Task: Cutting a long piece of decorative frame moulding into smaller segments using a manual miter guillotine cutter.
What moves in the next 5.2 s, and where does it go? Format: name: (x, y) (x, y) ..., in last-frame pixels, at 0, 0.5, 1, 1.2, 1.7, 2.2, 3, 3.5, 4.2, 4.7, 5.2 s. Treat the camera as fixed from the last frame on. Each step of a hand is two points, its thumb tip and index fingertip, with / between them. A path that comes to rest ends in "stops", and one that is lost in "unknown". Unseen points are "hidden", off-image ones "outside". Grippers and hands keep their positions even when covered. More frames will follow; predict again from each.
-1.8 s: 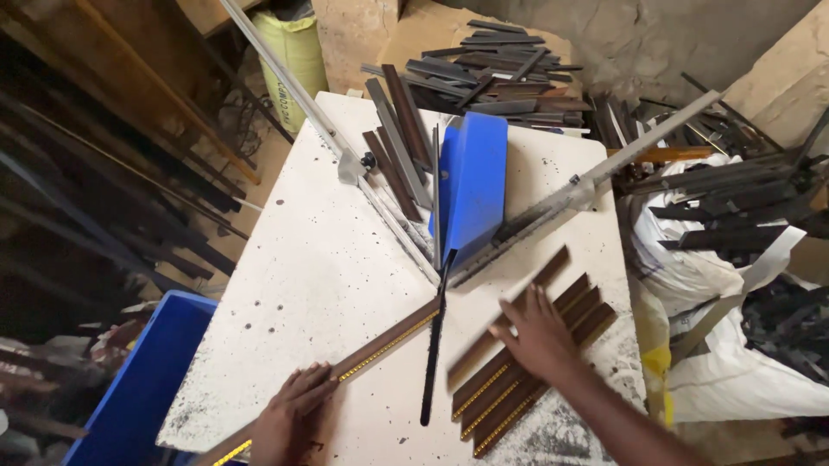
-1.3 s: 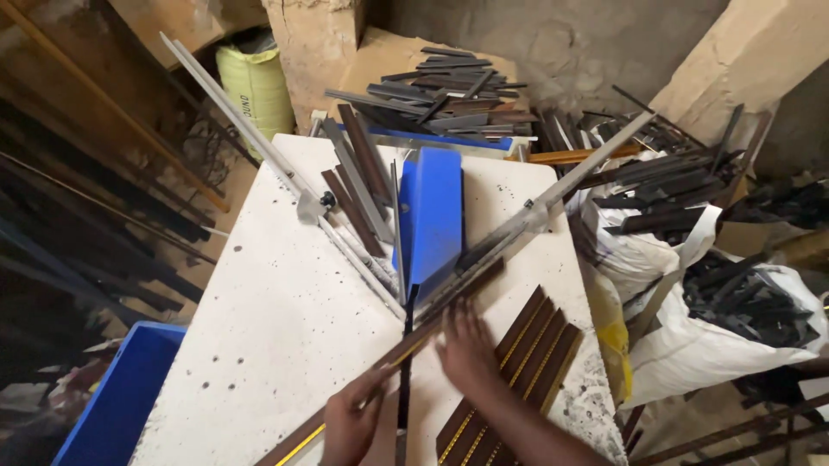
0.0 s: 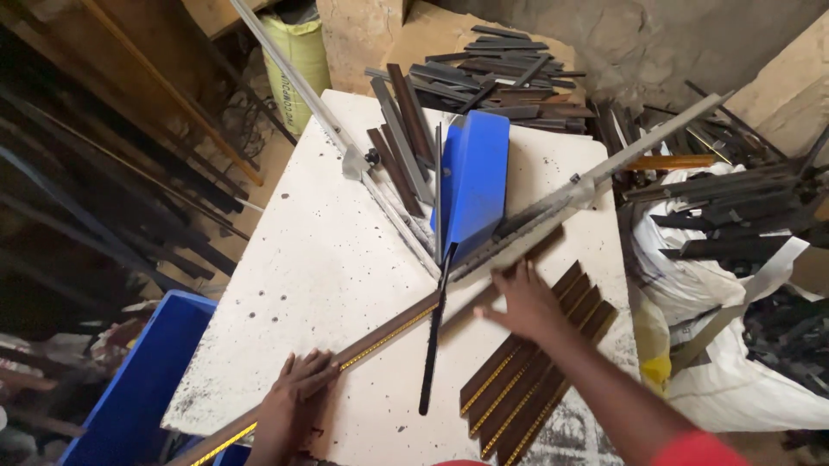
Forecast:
long brown moulding with gold trim: (311, 381) (403, 360) (402, 341) (391, 339) (371, 337) (380, 374) (385, 340) (385, 324) (457, 326) (487, 273) (492, 263)
short brown moulding segment: (503, 281) (525, 327) stops
short brown moulding segment: hidden hidden hidden hidden (512, 243) (522, 330) stops
short brown moulding segment: hidden hidden hidden hidden hidden hidden hidden (509, 240) (514, 321) stops
left hand: (321, 384)/(335, 364) (409, 358)/(416, 340) (310, 422)/(318, 396) (316, 404)/(335, 370) (332, 375)/(340, 357) (399, 366)/(407, 348) (334, 383)/(351, 354) (338, 368)/(352, 347) (392, 325)/(395, 312) (285, 360)/(285, 350) (290, 345)/(289, 333)
right hand: (478, 310)/(499, 272) (440, 354)/(463, 319) (476, 296)/(513, 255) (480, 284)/(521, 242) (481, 280)/(518, 237) (453, 369)/(473, 334) (477, 287)/(510, 250) (477, 274)/(510, 247) (443, 358)/(461, 324) (482, 293)/(505, 259) (477, 280)/(506, 263)

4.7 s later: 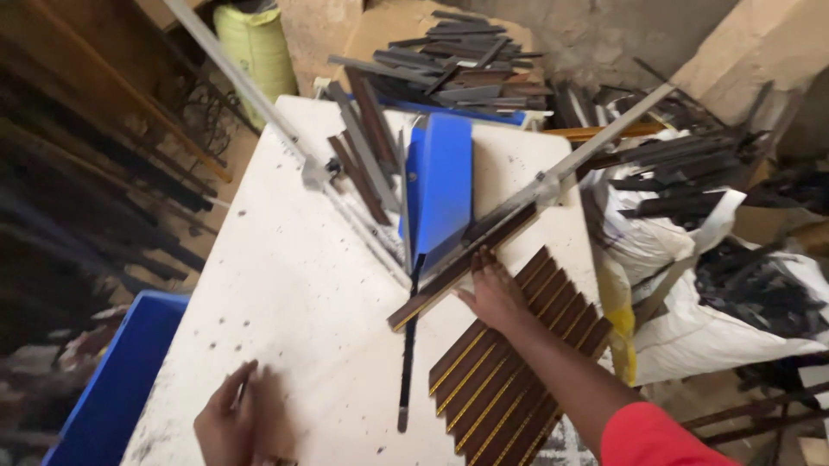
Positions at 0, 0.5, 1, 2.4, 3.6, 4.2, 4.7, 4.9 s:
long brown moulding with gold trim: (464, 265) (465, 260) (456, 299) (348, 263) (265, 348) (191, 388) stops
short brown moulding segment: (486, 317) (486, 317) (486, 317) (486, 317) (465, 289) (360, 274) (354, 247) (344, 237)
left hand: (256, 375)/(256, 364) (259, 359)/(258, 347) (258, 364)/(259, 347) (377, 289)/(362, 240) (317, 356)/(298, 322) (366, 277)/(362, 252) (377, 276)/(353, 224) (374, 270)/(352, 220)
right hand: (458, 287)/(480, 251) (453, 274)/(482, 255) (492, 281)/(475, 256) (569, 356)/(566, 336) (520, 293)/(518, 275) (550, 334)/(550, 321) (595, 358)/(593, 342) (591, 350)/(589, 333)

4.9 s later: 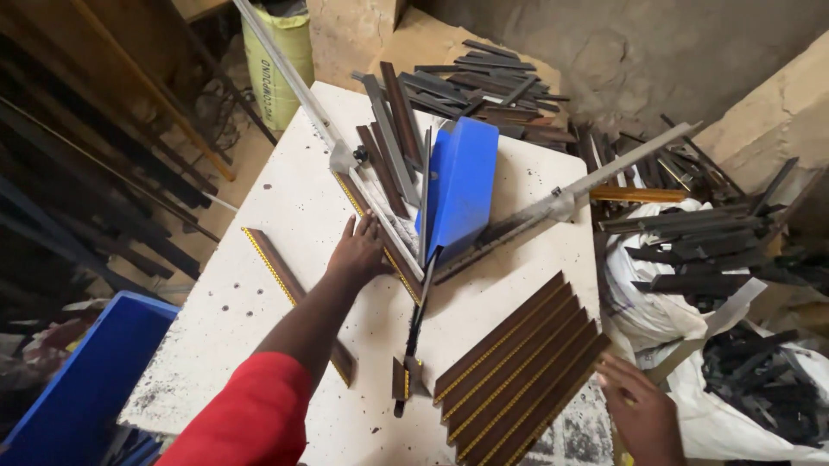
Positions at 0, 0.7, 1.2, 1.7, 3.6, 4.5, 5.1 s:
short brown moulding segment: (514, 364) (514, 364) (514, 364) (514, 364) (514, 364) (488, 418) (354, 306)
short brown moulding segment: (506, 348) (506, 348) (506, 348) (506, 348) (362, 274) (285, 309) (175, 363)
short brown moulding segment: (499, 333) (455, 333) (366, 288) (371, 246) (175, 389) stops
short brown moulding segment: (381, 239) (252, 365) (164, 388) stops
left hand: (394, 276)/(379, 224) (317, 372)/(299, 342) (391, 296)/(377, 269) (388, 282)/(372, 229) (377, 294)/(369, 247) (363, 325)/(343, 283) (372, 308)/(361, 279)
right hand: (598, 378)/(597, 362) (533, 331)/(536, 320) (488, 383)/(484, 368) (563, 397)/(561, 387) unknown

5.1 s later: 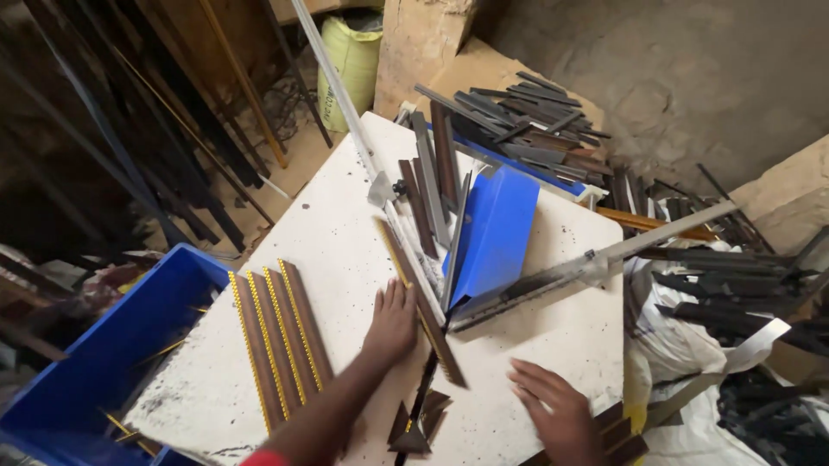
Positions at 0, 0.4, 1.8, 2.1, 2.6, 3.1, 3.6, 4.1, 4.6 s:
short brown moulding segment: (609, 436) (609, 436) (609, 436) (609, 436) (609, 436) (536, 442) (485, 316) (563, 296) (522, 312)
short brown moulding segment: (604, 419) (604, 419) (413, 330) (411, 275) (423, 264) (411, 254) stops
short brown moulding segment: (421, 303) (429, 272) (322, 297) stops
left hand: (414, 312)/(406, 282) (410, 287)/(415, 248) (408, 350)/(394, 312) (405, 279)/(404, 253) (414, 288)/(405, 235) stops
right hand: (519, 392)/(517, 375) (609, 451)/(604, 435) (481, 366)/(482, 350) (616, 416)/(619, 402) (651, 458)/(651, 438) (598, 439)/(590, 411) (548, 396)/(553, 380) (638, 417)/(635, 402) (572, 369)/(565, 360)

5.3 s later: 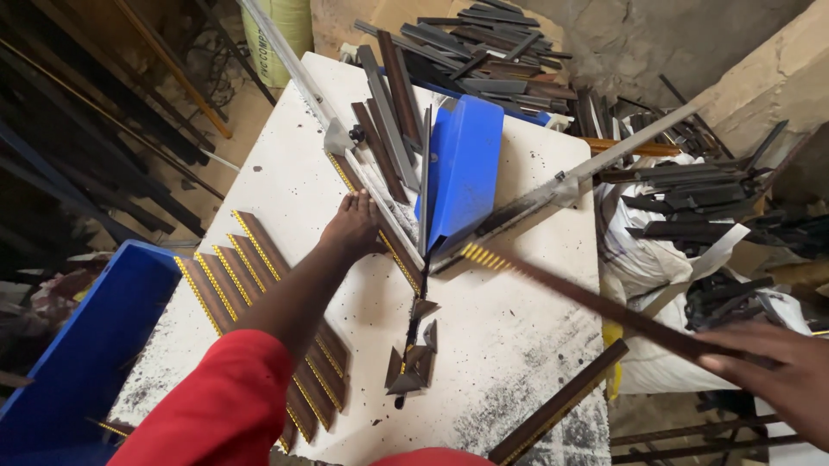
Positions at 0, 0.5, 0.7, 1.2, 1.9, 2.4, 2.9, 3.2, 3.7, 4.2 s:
short brown moulding segment: (560, 403) (560, 403) (560, 403) (560, 403) (560, 403) (560, 403) (526, 412) (536, 372) (364, 275) (365, 249)
short brown moulding segment: (596, 304) outside (781, 296) (542, 323) (371, 263) (376, 225) (369, 218) (301, 251) (285, 275) (285, 275)
short brown moulding segment: (380, 224) (379, 226) (379, 226) (319, 237) (244, 292) stops
left hand: (389, 254)/(370, 196) (386, 248)/(368, 190) (386, 246)/(367, 189) (354, 242)/(335, 210) (366, 265)/(359, 235) (384, 254)/(360, 193) (378, 255)/(363, 195) (327, 258)/(312, 227) (383, 298)/(370, 263) (364, 259)/(362, 220)
right hand: (721, 363)/(714, 348) outside/(813, 380) (796, 405)/(779, 381) (604, 382)/(605, 344) (530, 377)/(520, 358) (593, 389)/(597, 371) (604, 368)/(576, 341) (610, 370)/(599, 347) (467, 338)/(473, 308) (600, 404)/(608, 390)

